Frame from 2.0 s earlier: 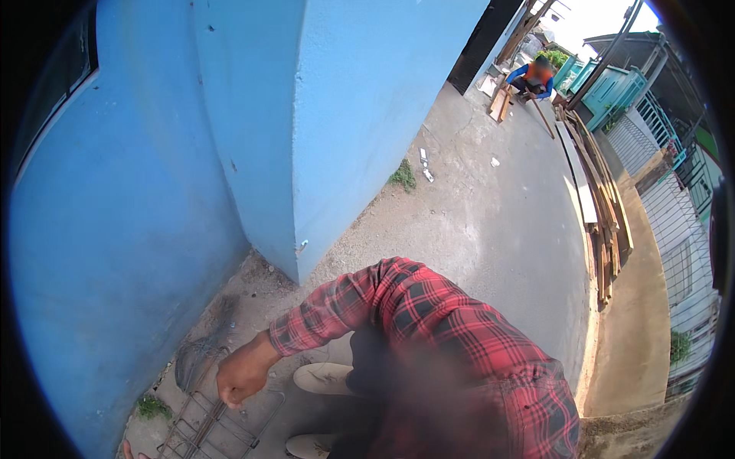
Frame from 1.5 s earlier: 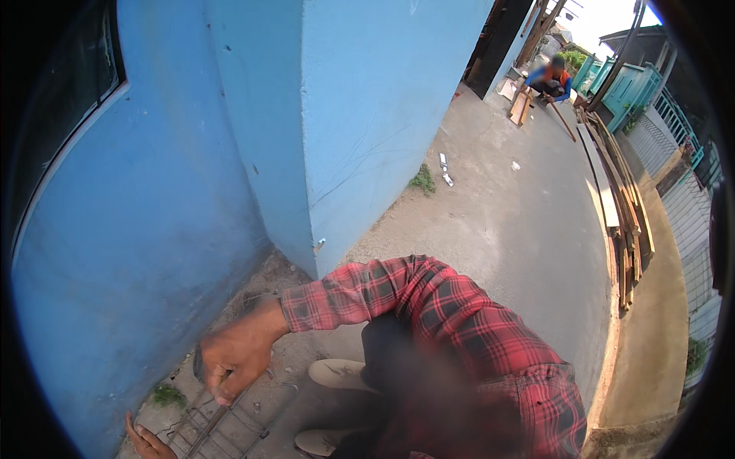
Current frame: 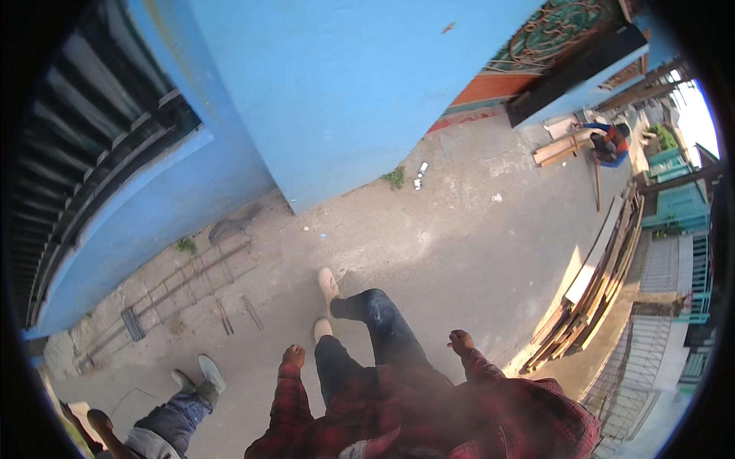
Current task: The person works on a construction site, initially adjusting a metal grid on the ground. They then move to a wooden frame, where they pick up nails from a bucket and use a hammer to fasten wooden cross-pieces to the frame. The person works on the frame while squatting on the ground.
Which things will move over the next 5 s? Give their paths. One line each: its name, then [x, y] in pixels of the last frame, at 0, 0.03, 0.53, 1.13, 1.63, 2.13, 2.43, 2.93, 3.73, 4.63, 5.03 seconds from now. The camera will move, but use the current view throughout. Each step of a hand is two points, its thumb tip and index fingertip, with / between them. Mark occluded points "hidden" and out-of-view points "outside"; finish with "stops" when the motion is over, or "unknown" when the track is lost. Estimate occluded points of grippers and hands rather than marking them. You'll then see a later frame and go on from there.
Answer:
claw hammer with wooden handle: hidden hidden hidden [595, 115] [595, 115] [595, 115] [595, 115] [595, 115] [595, 115] [579, 118] [590, 135]
left hand: [304, 348]/[303, 348] [304, 344]/[302, 343] [443, 258]/[439, 261] [590, 188]/[585, 187] [599, 169]/[595, 169] [606, 150]/[604, 151] [618, 140]/[616, 140] [583, 147]/[580, 142] [582, 149]/[579, 144] [586, 137]/[585, 135] [577, 127]/[576, 127]
right hand: [450, 336]/[451, 333] [449, 343]/[449, 340] [539, 307]/[534, 306] [585, 287]/[580, 289] [625, 208]/[623, 208] [628, 164]/[626, 165] [620, 153]/[619, 154] [592, 121]/[593, 117] [585, 129]/[584, 127] [584, 120]/[583, 119] [596, 132]/[595, 132]

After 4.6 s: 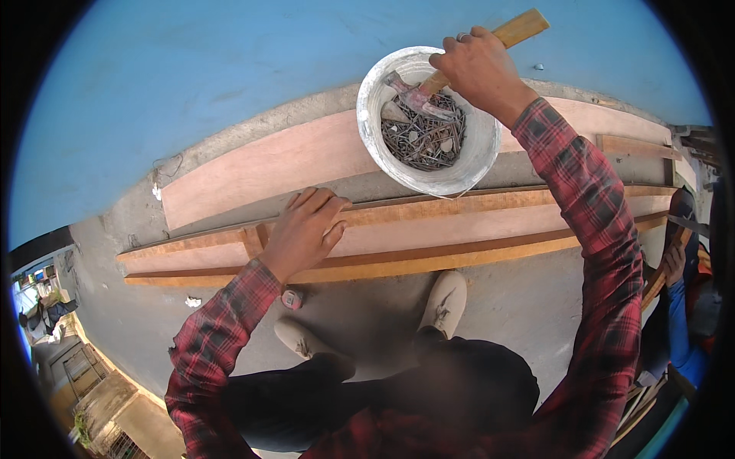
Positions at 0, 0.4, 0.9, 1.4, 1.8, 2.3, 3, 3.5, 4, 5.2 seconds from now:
claw hammer with wooden handle: [465, 67] [545, 189] [537, 209] [531, 209] [514, 198] [495, 199] [463, 283] [467, 273] [454, 243] [237, 232]
steel nail: hidden hidden hidden [377, 97] [309, 164] [253, 233] hidden hidden hidden hidden
long steel nail: hidden hidden hidden hidden hidden hidden hidden hidden [236, 216] [243, 240]
left hand: [338, 222]/[344, 202] [394, 127]/[393, 127] [397, 123]/[392, 125] [370, 115]/[360, 117] [255, 231]/[251, 231] [264, 225]/[263, 221] [401, 111]/[392, 109] [408, 113]/[401, 120] [248, 227]/[245, 219] [253, 236]/[251, 234]
right hand: [451, 77]/[445, 62] [553, 198]/[553, 190] [541, 229]/[538, 219] [531, 233]/[524, 222] [513, 217]/[500, 209] [473, 236]/[469, 223] [465, 293]/[471, 280] [469, 285]/[475, 271] [445, 275]/[438, 267] [257, 246]/[259, 224]

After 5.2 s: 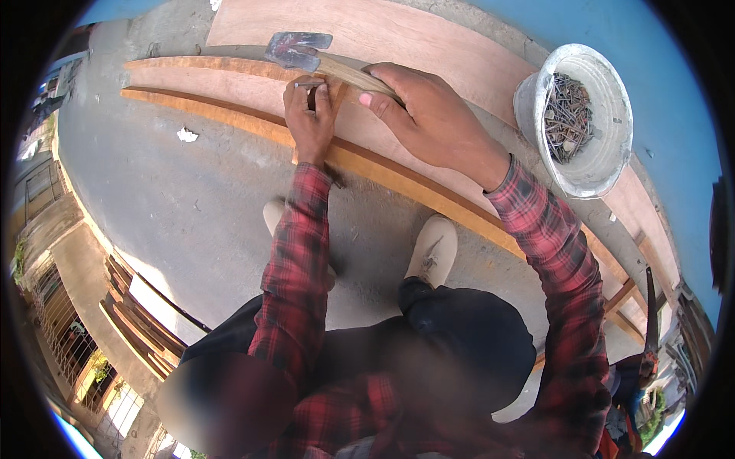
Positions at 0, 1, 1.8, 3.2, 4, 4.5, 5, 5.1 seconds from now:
claw hammer with wooden handle: [339, 69] [339, 84] [368, 83] [374, 80] [382, 225] [344, 222] [373, 226] [373, 226]
long wooden formwork frame: [396, 149] [396, 149] [396, 149] [396, 149] [396, 149] [457, 173] [446, 160] [451, 158]
short wooden cross-piece: [333, 101] [302, 135] [304, 140] [310, 122] [320, 127] stops
reddish wooden beam: hidden hidden hidden hidden [502, 288] [502, 288] [486, 279] [486, 275]
long steel nail: [308, 86] hidden hidden [322, 76] stops
left hand: [323, 87]/[322, 84] [330, 84]/[326, 80] [343, 78]/[337, 68] [353, 96]/[308, 73] [339, 87]/[304, 65] [288, 148]/[303, 119] [282, 132]/[297, 114] [281, 130]/[296, 112]
right hand: [369, 100]/[374, 77] [359, 107]/[355, 81] [373, 115]/[384, 88] [377, 118]/[391, 95] [400, 244]/[403, 226] [364, 234]/[363, 221] [464, 310]/[493, 305] [461, 309]/[488, 301]

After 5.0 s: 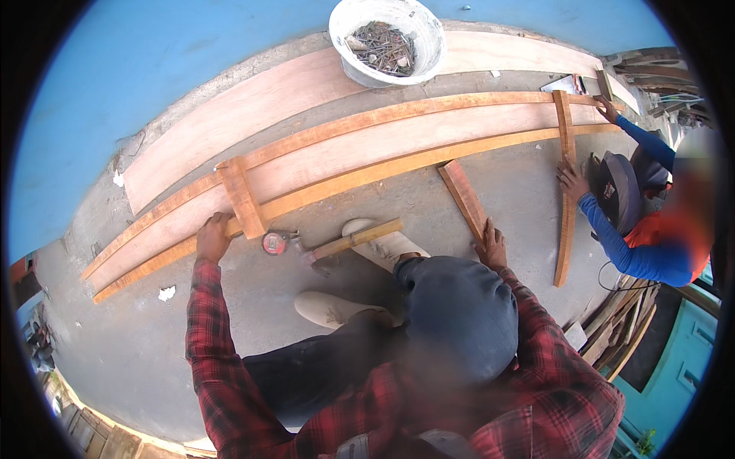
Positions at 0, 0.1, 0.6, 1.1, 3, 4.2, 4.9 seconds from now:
claw hammer with wooden handle: [345, 243] [345, 243] [345, 243] [345, 243] [342, 208] [243, 111] [204, 105]
long wooden formwork frame: [350, 155] [353, 151] [350, 152] [339, 162] [275, 188] stops
short wooden cross-piece: [242, 199] [242, 199] [242, 199] [242, 199] [228, 182] stops
reddish wooden beam: [466, 204] [463, 202] [396, 207] [398, 192] [301, 177] stops
left hand: [231, 236]/[230, 214] [229, 235]/[229, 214] [223, 239]/[218, 219] [228, 244]/[224, 225] [254, 183]/[219, 174] stops
right hand: [476, 242]/[491, 216] [474, 244]/[485, 217] [418, 234]/[418, 204] [445, 255]/[454, 224] [361, 220]/[339, 205] [245, 150]/[241, 130] [221, 145]/[218, 120]

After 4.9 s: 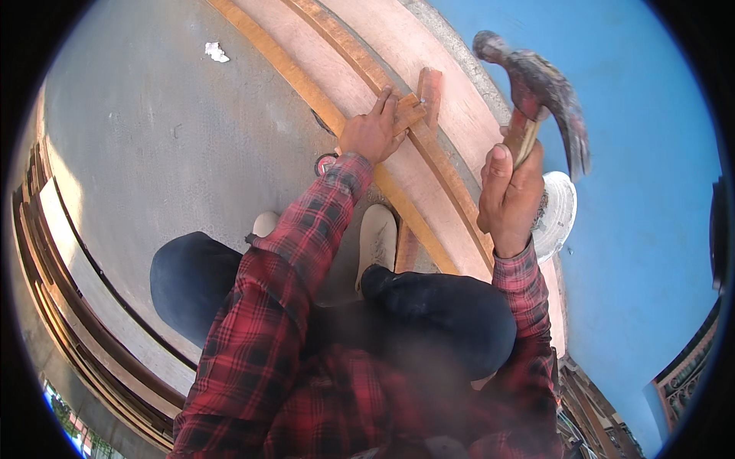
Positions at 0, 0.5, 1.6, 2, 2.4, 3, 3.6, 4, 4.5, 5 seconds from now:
claw hammer with wooden handle: [524, 124] [527, 119] [498, 115] [478, 128] [471, 137] [524, 91] [459, 129] [540, 148] [472, 130] [455, 134]
short wooden cross-piece: [403, 116] [406, 117] [409, 117] [415, 120] [411, 119] [402, 117] [417, 117] stops
left hand: [401, 135]/[391, 99] [401, 133]/[390, 98] [401, 134]/[391, 102] [407, 139]/[397, 107] [403, 134]/[391, 101] [397, 133]/[378, 112] [411, 135]/[393, 118] stops
right hand: [491, 149]/[505, 134] [484, 134]/[497, 117] [483, 130]/[495, 128] [470, 138]/[479, 146] [472, 154]/[483, 150] [498, 104]/[497, 107] [453, 152]/[468, 146] [490, 134]/[497, 118] [461, 156]/[477, 141] [459, 152]/[474, 149]

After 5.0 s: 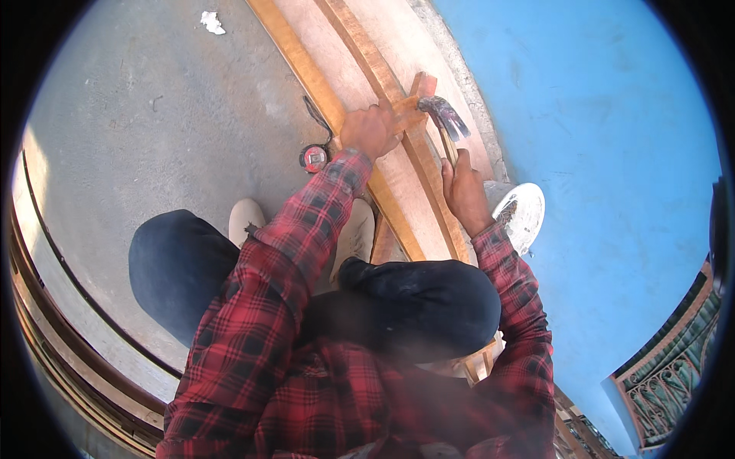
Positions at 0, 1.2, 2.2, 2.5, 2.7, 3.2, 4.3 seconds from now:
claw hammer with wooden handle: [447, 138] [557, 90] [586, 118] [450, 102] [608, 148] [615, 212] [441, 138]
short wooden cross-piece: [403, 116] [391, 112] [389, 109] [391, 109] [389, 109] [388, 108] [397, 112]
left hand: [397, 133]/[379, 115] [384, 129]/[369, 110] [385, 129]/[365, 109] [388, 128]/[368, 111] [384, 128]/[363, 110] [384, 129]/[363, 110] [394, 133]/[372, 112]
right hand: [451, 156]/[463, 154] [526, 120]/[517, 118] [538, 136]/[523, 120] [453, 139]/[462, 139] [558, 153]/[548, 117] [592, 207]/[572, 165] [439, 169]/[447, 167]

